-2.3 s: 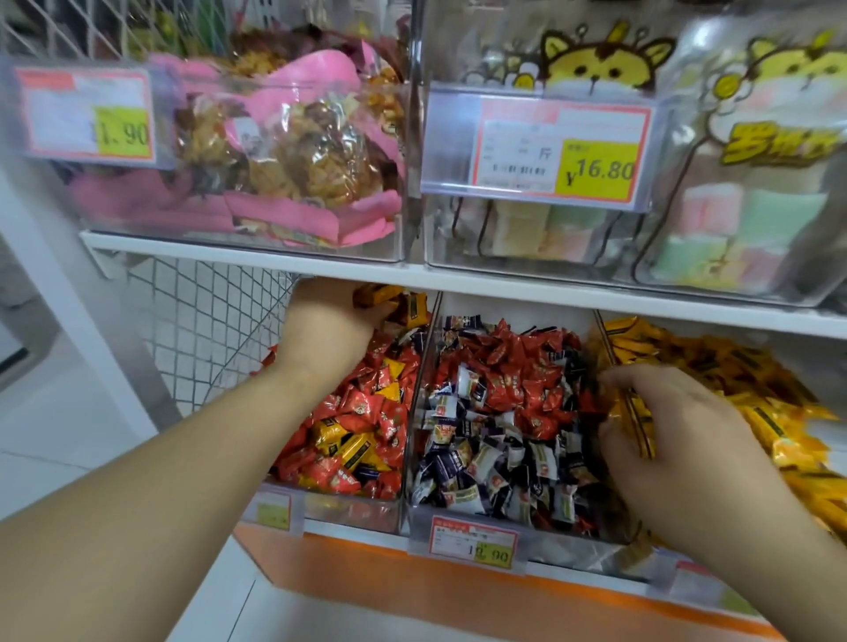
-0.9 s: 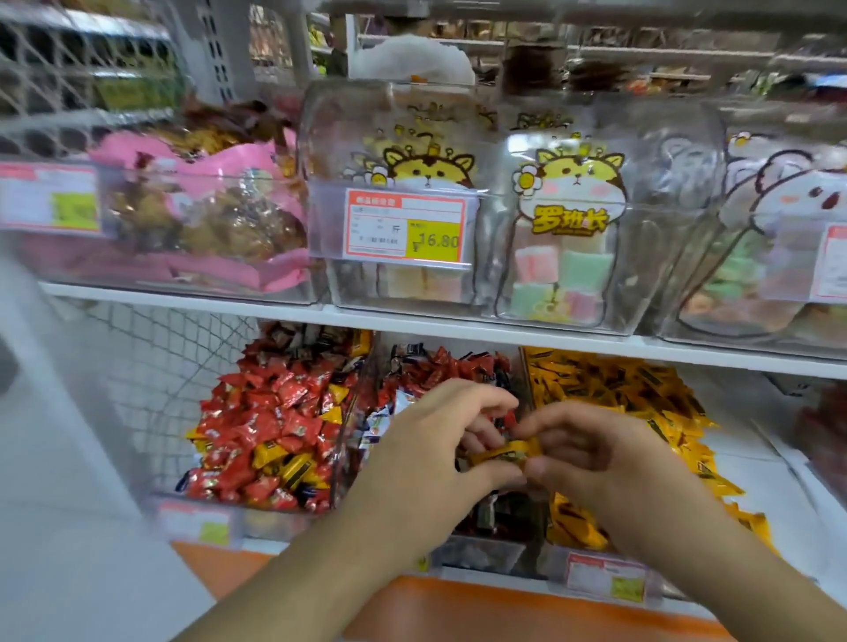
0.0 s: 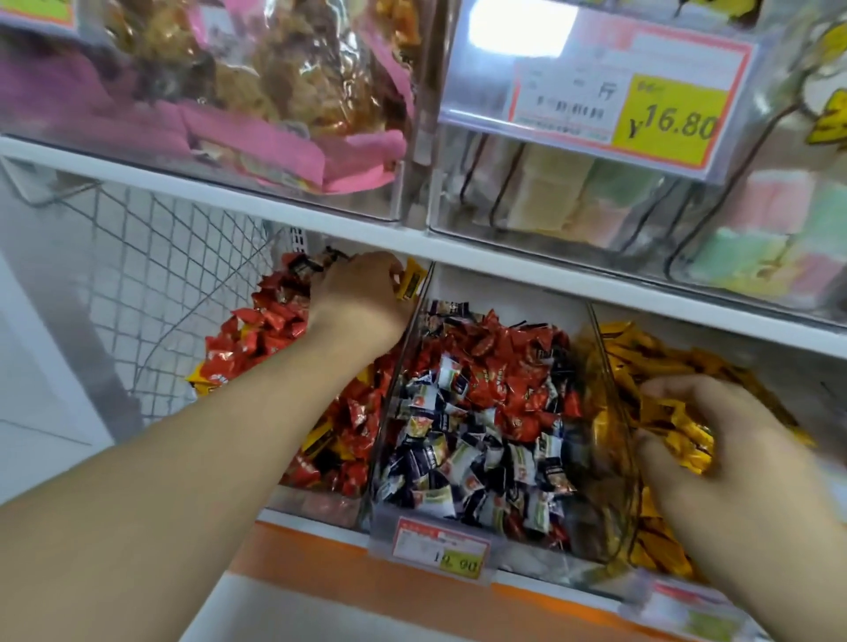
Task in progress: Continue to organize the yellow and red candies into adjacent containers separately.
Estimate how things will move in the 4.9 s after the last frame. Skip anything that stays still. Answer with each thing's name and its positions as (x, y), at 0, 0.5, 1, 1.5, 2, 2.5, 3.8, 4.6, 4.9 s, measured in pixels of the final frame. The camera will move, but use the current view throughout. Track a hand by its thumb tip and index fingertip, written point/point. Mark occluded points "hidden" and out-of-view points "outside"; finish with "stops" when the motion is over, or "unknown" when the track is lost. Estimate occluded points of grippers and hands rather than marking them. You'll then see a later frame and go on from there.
yellow wrapped candy: (410, 279) (393, 283) (601, 495) hidden hidden hidden hidden hidden hidden
yellow wrapped candy: (365, 375) (365, 375) (365, 375) (362, 377) (359, 380) (363, 332) hidden hidden hidden
yellow wrapped candy: (370, 350) (370, 350) (370, 350) (370, 350) (370, 350) (370, 350) (370, 350) (379, 343) (363, 321)
left hand: (418, 294)/(398, 291) (385, 304)/(380, 288) (561, 483)/(570, 454) (367, 347)/(386, 325) (360, 375)/(369, 350) (358, 304)/(357, 297) (369, 354)/(380, 330) (381, 329)/(383, 328) (345, 285)/(353, 283)
right hand: (635, 445)/(638, 397) (610, 441)/(609, 387) (607, 514)/(588, 461) (638, 456)/(655, 384) (538, 457)/(532, 389) (546, 461)/(535, 391) (552, 450)/(546, 386) (558, 458)/(549, 398) (548, 458)/(536, 395)

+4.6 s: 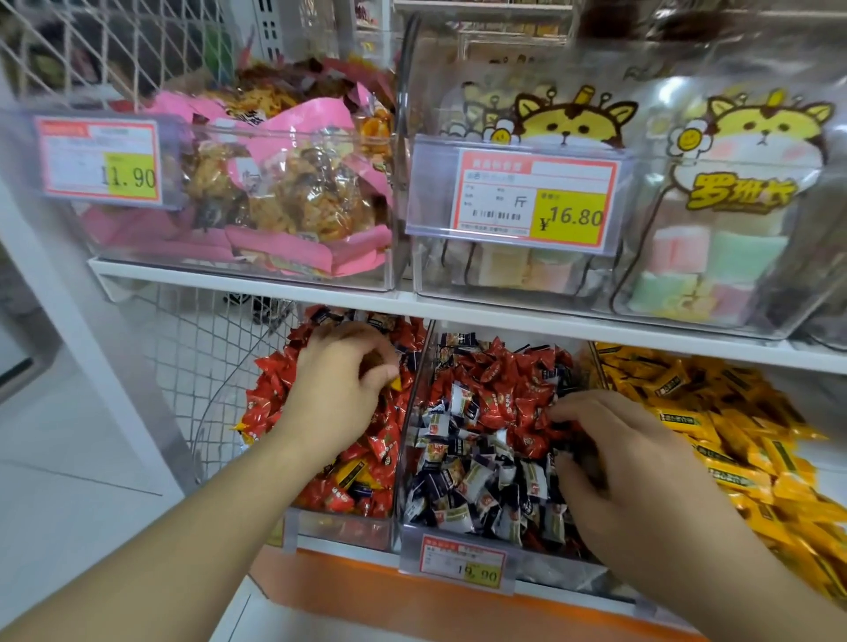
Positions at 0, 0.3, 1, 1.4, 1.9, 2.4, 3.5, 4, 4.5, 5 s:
yellow wrapped candy: (394, 381) (377, 365) (610, 416) hidden hidden hidden hidden hidden hidden hidden
yellow wrapped candy: (322, 458) (322, 458) (322, 458) (319, 457) (316, 456) (456, 443) hidden hidden hidden hidden
yellow wrapped candy: (349, 474) (349, 474) (349, 474) (349, 474) (349, 474) (349, 474) (349, 474) (353, 454) (361, 449) (361, 394)
left hand: (395, 369)/(396, 368) (360, 337)/(366, 335) (533, 425)/(541, 431) (359, 414)/(372, 404) (312, 456)/(329, 435) (468, 448)/(446, 426) (347, 445)/(349, 430) (347, 453)/(369, 412) (366, 450)/(370, 423) (365, 370)/(350, 352)
right hand: (558, 471)/(545, 417) (548, 471)/(532, 416) (610, 444)/(617, 423) (648, 457)/(666, 417) (553, 479)/(543, 437) (483, 489)/(484, 426) (598, 451)/(590, 406) (576, 471)/(569, 421) (574, 475)/(565, 424) (538, 469)/(531, 420)

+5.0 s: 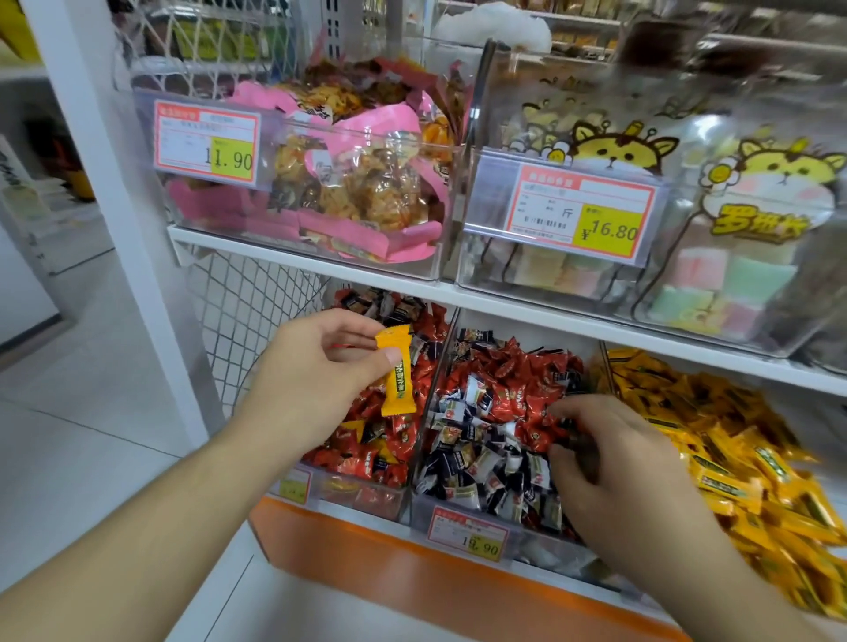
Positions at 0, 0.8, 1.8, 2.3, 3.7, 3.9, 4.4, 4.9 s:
yellow wrapped candy: (396, 371) (532, 420) hidden hidden hidden hidden hidden hidden
left hand: (401, 350)/(389, 332) (523, 410)/(531, 397) (367, 384)/(377, 379) (350, 424)/(363, 411) (490, 418)/(502, 402) (379, 383)/(395, 367) (319, 427)/(339, 412) (321, 425)/(337, 413)
right hand: (547, 456)/(545, 412) (690, 431)/(709, 402) (603, 453)/(610, 409) (560, 464)/(555, 420) (686, 434)/(713, 428) (673, 453)/(703, 428) (568, 458)/(570, 417) (571, 454)/(572, 413)

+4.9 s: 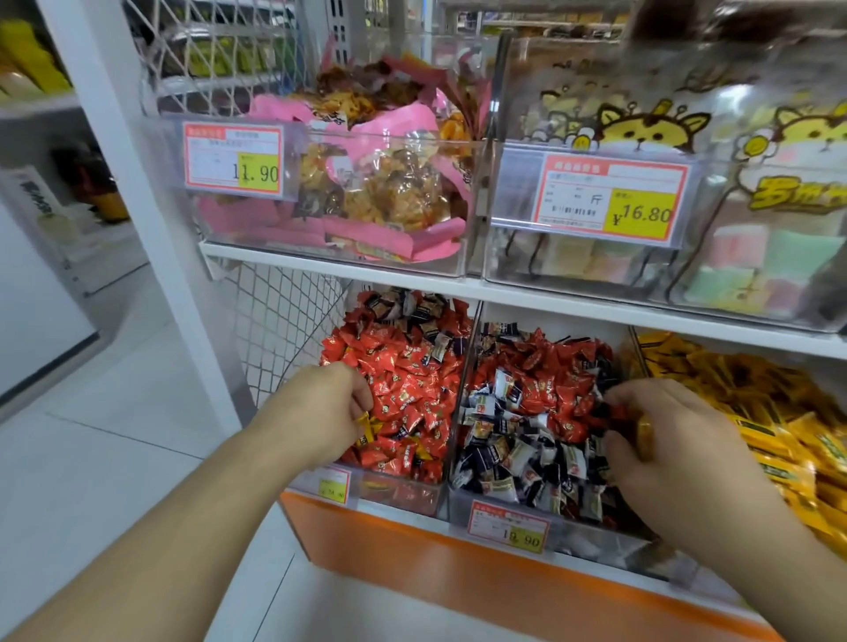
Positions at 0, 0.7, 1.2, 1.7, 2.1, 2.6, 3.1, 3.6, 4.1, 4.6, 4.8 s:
yellow wrapped candy: (365, 428) (514, 414) hidden hidden hidden hidden hidden hidden hidden hidden hidden
yellow wrapped candy: hidden hidden hidden hidden hidden (421, 439) (412, 398) (569, 421) hidden hidden hidden
left hand: (355, 426)/(369, 413) (481, 390)/(491, 377) (452, 378)/(467, 371) (425, 444)/(434, 428) (415, 448)/(422, 433) (406, 425)/(416, 433) (407, 385)/(408, 382) (542, 400)/(540, 401) (417, 382)/(423, 374) (432, 421)/(436, 411) (423, 418)/(438, 406)
right hand: (608, 443)/(606, 402) (529, 458)/(541, 367) (764, 433)/(822, 446) (569, 458)/(556, 406) (559, 462)/(543, 416) (568, 461)/(551, 416) (558, 458)/(541, 412) (539, 455)/(554, 386) (738, 440)/(776, 418) (584, 459)/(577, 409) (578, 462)/(571, 412)

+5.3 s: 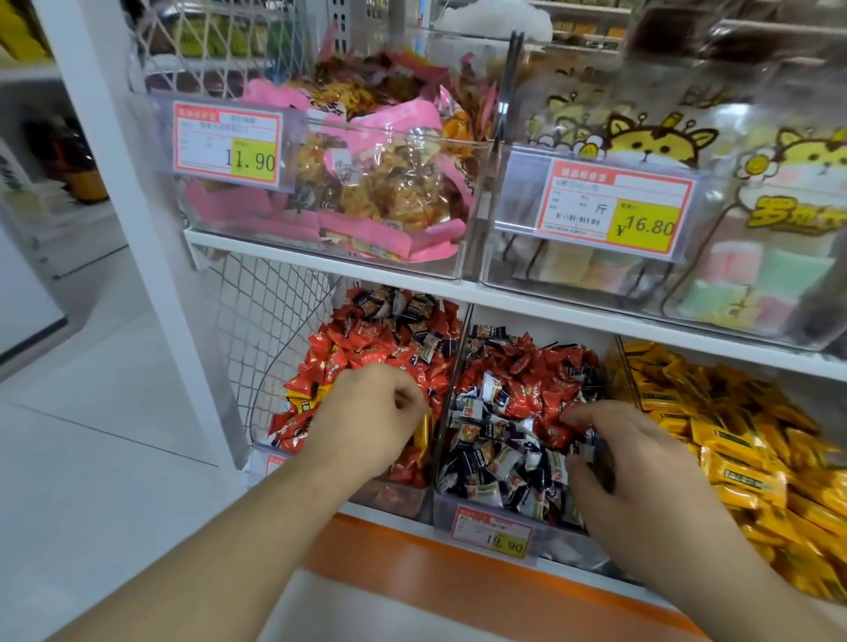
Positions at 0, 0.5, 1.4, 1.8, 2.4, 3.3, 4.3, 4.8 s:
yellow wrapped candy: (422, 432) (552, 424) hidden hidden hidden hidden hidden hidden
left hand: (416, 398)/(426, 409) (528, 405)/(535, 403) (311, 396)/(325, 378) (350, 399)/(353, 379) (319, 396)/(338, 381) (334, 391)/(346, 368) (359, 413)/(354, 367) (355, 410)/(354, 368)
right hand: (569, 469)/(556, 423) (523, 451)/(534, 390) (565, 448)/(566, 394) (531, 456)/(523, 404) (534, 461)/(522, 410) (529, 458)/(517, 410) (530, 459)/(514, 419) (527, 461)/(513, 423)

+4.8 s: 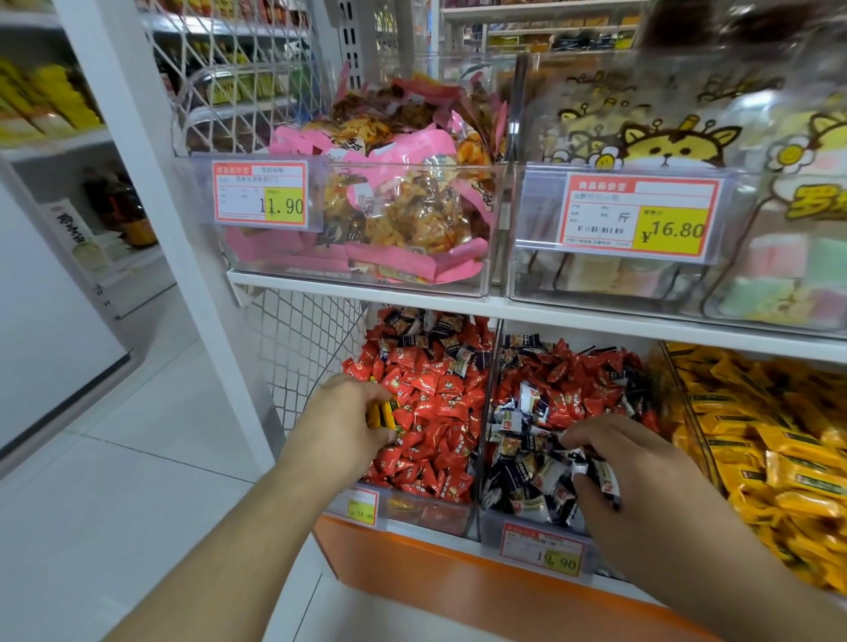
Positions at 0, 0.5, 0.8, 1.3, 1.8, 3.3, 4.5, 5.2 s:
yellow wrapped candy: (381, 416) (468, 393) (604, 425) hidden hidden hidden hidden hidden
yellow wrapped candy: hidden hidden (380, 419) (380, 419) hidden (434, 387) (675, 423) hidden
left hand: (394, 429)/(390, 387) (472, 427)/(461, 371) (613, 491)/(617, 398) (367, 402)/(385, 374) (380, 421)/(376, 402) (437, 393)/(448, 377) (657, 468)/(628, 408) (379, 392)/(383, 373)
right hand: (573, 474)/(555, 435) (558, 464)/(548, 411) (592, 436)/(597, 433) (761, 430)/(800, 446) (621, 453)/(612, 404) (596, 459)/(577, 408) (690, 449)/(686, 414) (625, 466)/(625, 410)

